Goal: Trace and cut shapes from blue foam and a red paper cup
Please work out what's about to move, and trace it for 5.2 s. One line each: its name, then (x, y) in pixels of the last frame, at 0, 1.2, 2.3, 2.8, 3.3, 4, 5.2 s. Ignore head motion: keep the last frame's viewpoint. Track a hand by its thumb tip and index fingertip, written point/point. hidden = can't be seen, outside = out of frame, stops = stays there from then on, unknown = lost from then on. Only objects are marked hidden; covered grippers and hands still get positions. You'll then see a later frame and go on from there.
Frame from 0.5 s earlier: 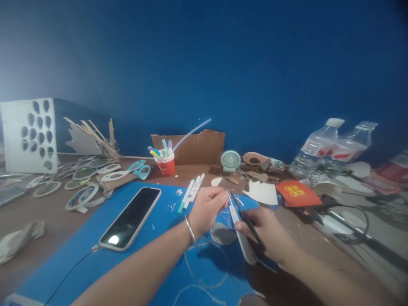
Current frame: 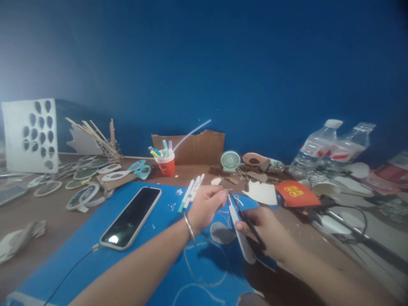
black-handled scissors: (242, 215) (242, 216) (263, 197) (266, 196) (265, 196) (243, 210) (242, 215)
small white paper piece: (227, 192) (226, 192) (238, 206) (242, 205) (241, 204) (237, 199) (236, 199)
left hand: (226, 193)/(222, 207) (226, 192)/(221, 207) (241, 209)/(236, 207) (242, 210)/(247, 205) (238, 204)/(236, 217) (236, 197)/(237, 211) (232, 198)/(237, 210)
right hand: (234, 223)/(251, 232) (233, 222)/(251, 232) (243, 209)/(248, 213) (249, 204)/(251, 210) (246, 206)/(252, 211) (239, 226)/(236, 233) (235, 226)/(244, 233)

